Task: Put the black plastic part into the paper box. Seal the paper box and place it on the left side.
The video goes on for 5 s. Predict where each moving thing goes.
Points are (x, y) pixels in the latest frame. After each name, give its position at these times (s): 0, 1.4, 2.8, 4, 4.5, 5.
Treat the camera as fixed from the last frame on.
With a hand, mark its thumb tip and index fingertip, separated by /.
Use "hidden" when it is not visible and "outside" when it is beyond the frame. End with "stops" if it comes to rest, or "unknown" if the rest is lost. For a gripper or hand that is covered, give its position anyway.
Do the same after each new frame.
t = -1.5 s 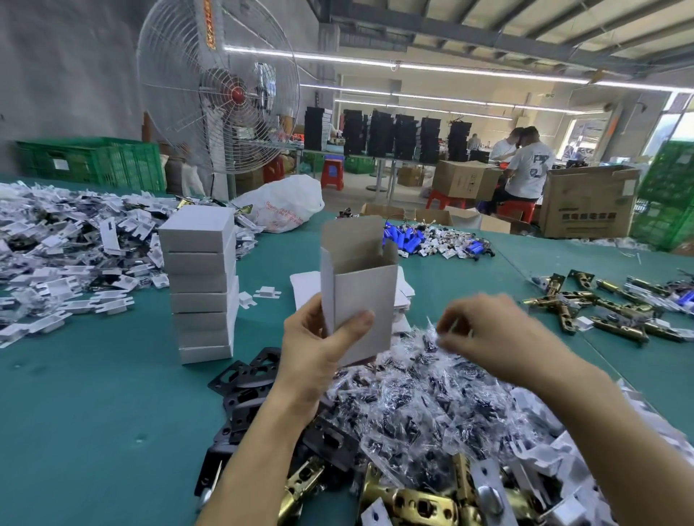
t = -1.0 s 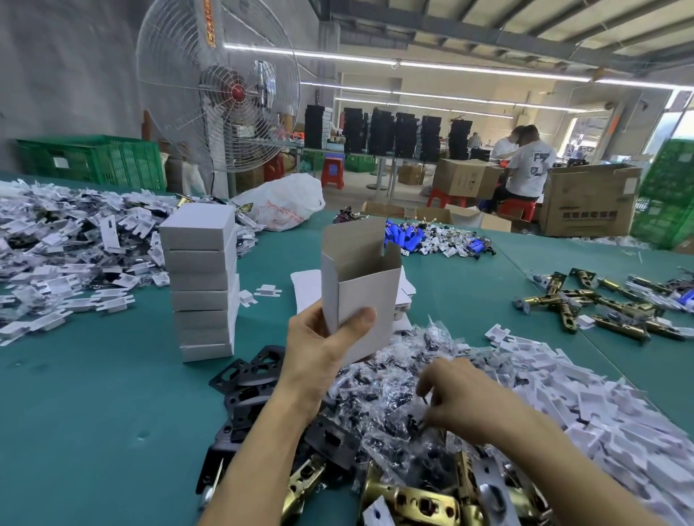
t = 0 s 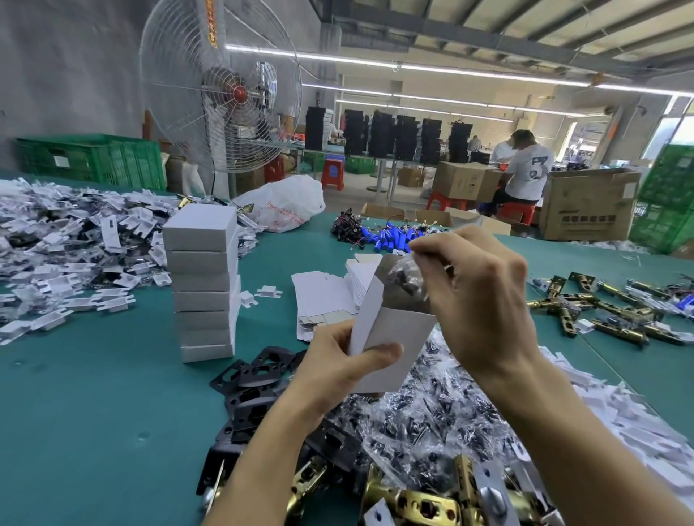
white paper box: (390, 334) (394, 341) (405, 387) (404, 391) stops
left hand: (401, 349)/(398, 333) (399, 340)/(407, 322) (405, 363)/(403, 354) (398, 356)/(400, 341) (408, 369)/(405, 360) (410, 362)/(408, 361)
right hand: (421, 255)/(414, 244) (435, 340)/(436, 298) (419, 324)/(410, 320) (424, 362)/(410, 344) (422, 378)/(408, 355) (417, 376)/(402, 355)

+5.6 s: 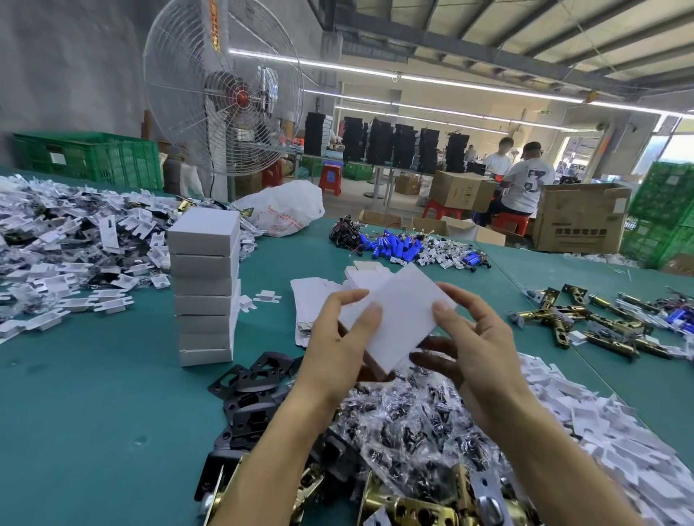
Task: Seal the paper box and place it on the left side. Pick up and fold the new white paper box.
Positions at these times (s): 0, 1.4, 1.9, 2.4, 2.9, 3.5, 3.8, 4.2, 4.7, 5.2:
white paper box: (397, 318) (205, 199) (209, 213) stops
left hand: (379, 304)/(373, 297) (235, 188)/(176, 208) (243, 216)/(163, 204) (242, 230)/(155, 210) (344, 330)/(329, 315) (349, 332)/(330, 316) (346, 331)/(324, 324) (343, 332)/(326, 325) (345, 327)/(333, 326) (332, 320)/(345, 314)
right hand: (432, 304)/(430, 286) (391, 353)/(378, 353) (384, 363)/(367, 365) (385, 367)/(371, 370) (383, 404)/(381, 405) (382, 406)/(378, 409) (381, 379)/(383, 392) (379, 405)/(389, 405) (380, 410)/(387, 408) (381, 361)/(381, 405)

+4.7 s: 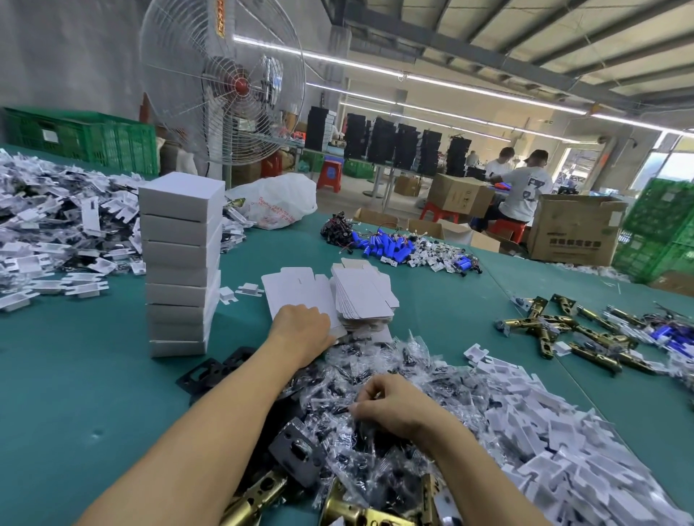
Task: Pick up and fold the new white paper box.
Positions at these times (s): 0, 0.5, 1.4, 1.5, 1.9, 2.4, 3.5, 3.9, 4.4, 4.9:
white paper box: (300, 296) (292, 289) (344, 341) (343, 344) (344, 340) (334, 339) (379, 385) (389, 380) (402, 385) (399, 386)
left hand: (326, 325)/(314, 323) (310, 317)/(324, 312) (343, 287)/(275, 300) (341, 291)/(276, 301) (342, 294)/(277, 297) (341, 301)/(285, 294) (379, 297)/(366, 314) (412, 321)/(378, 306) (409, 321)/(394, 306) (391, 305)/(377, 319)
right hand: (353, 413)/(361, 411) (357, 362)/(354, 408) (374, 370)/(368, 355) (369, 375)/(365, 362) (379, 369)/(357, 344) (393, 381)/(353, 323) (400, 334)/(417, 290) (410, 332)/(417, 286) (424, 333)/(416, 317) (411, 338)/(412, 336)

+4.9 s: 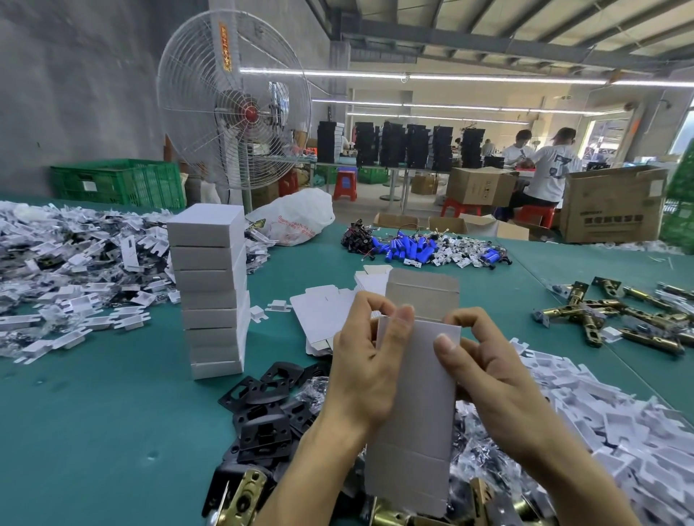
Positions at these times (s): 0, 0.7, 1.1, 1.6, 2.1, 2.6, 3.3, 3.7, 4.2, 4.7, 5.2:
white paper box: (418, 386) (418, 385) (423, 356) (418, 348) (423, 347) (428, 350) (412, 333) (412, 333) (420, 326) (383, 323) (324, 292)
left hand: (413, 307)/(402, 323) (436, 325)/(406, 304) (463, 386)/(405, 284) (456, 368)/(408, 287) (458, 375)/(414, 287) (453, 385)/(418, 288) (459, 354)/(399, 260) (453, 346)/(413, 291) (461, 354)/(403, 262) (347, 273)/(419, 307) (359, 287)/(334, 276)
right hand: (438, 338)/(439, 336) (453, 341)/(453, 293) (439, 343)/(449, 311) (440, 333)/(443, 325) (442, 333)/(446, 330) (455, 330)/(460, 339) (426, 358)/(416, 310) (412, 350)/(403, 304) (430, 334)/(427, 292) (394, 381)/(395, 336) (375, 387)/(363, 337)

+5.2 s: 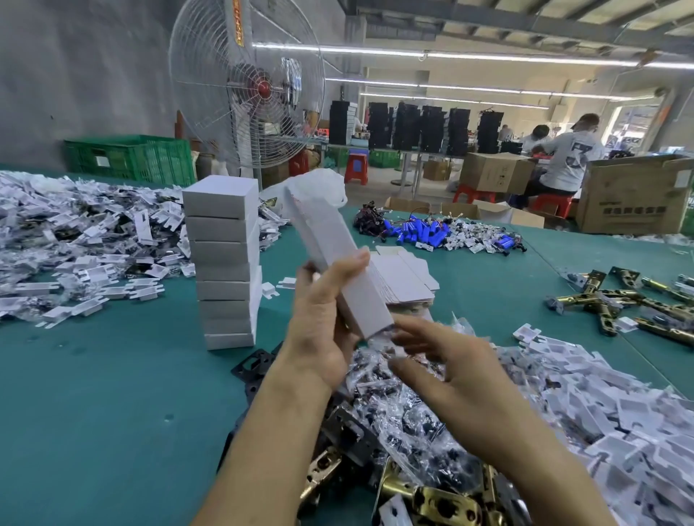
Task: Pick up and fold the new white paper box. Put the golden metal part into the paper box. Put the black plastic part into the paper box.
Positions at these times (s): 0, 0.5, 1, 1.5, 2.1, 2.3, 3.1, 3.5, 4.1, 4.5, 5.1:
white paper box: (340, 266) (297, 227) (279, 227) (372, 272) (390, 329) (395, 341) (417, 324) (421, 321) (378, 287) (365, 280) (387, 288)
golden metal door latch: (319, 473) (319, 473) (322, 448) (443, 304) (465, 249) (443, 245) (422, 271) (432, 272) hidden hidden hidden
left hand: (377, 260)/(350, 251) (366, 244)/(291, 224) (341, 235)/(266, 220) (416, 309)/(362, 254) (405, 345)/(428, 319) (418, 352)/(430, 341) (435, 350)/(423, 301) (431, 332)/(428, 317) (395, 296)/(396, 284) (380, 277)/(363, 269) (396, 296)/(383, 280)
right hand: (388, 361)/(378, 312) (336, 466)/(294, 442) (329, 435)/(314, 416) (458, 289)/(454, 291) (489, 219)/(482, 198) (468, 220)/(454, 195) (419, 273)/(414, 264) (433, 272)/(425, 270) (449, 228)/(440, 221) (430, 370)/(423, 365) (515, 379)/(493, 365)

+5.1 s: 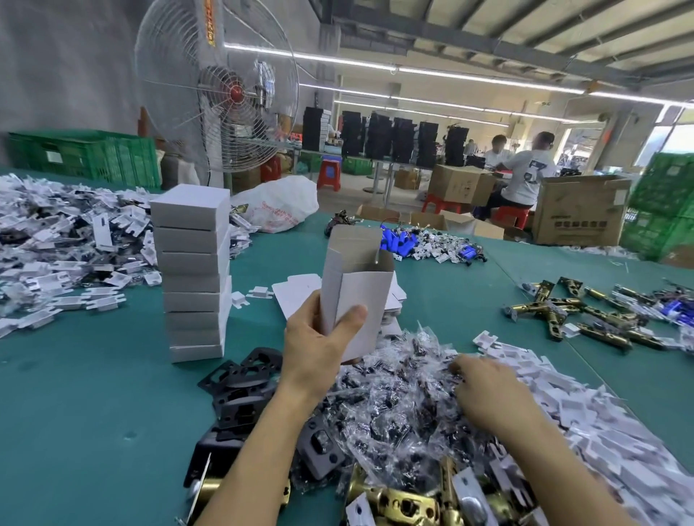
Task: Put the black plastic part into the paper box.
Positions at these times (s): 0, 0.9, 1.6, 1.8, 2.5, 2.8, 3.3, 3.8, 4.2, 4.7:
white paper box: (356, 300) (369, 307) (334, 298) (339, 300) (353, 305) (356, 306) (370, 310) (370, 307) (372, 309) (357, 300)
small white plastic part: hidden hidden hidden hidden hidden (423, 348) (414, 283) (394, 287) hidden hidden
left hand: (364, 308)/(352, 293) (378, 327)/(378, 300) (375, 321)/(361, 289) (373, 325)/(364, 297) (381, 324)/(364, 306) (377, 324)/(366, 311) (385, 333)/(377, 336) (384, 329)/(379, 329) (386, 329)/(378, 338) (371, 320)/(357, 338)
right hand: (473, 384)/(454, 370) (525, 388)/(498, 370) (483, 362)/(476, 328) (417, 377)/(416, 358) (420, 367)/(418, 379) (405, 350)/(411, 359) (427, 281)/(407, 254) (401, 272)/(408, 250) (411, 277)/(420, 248) (413, 269)/(420, 259)

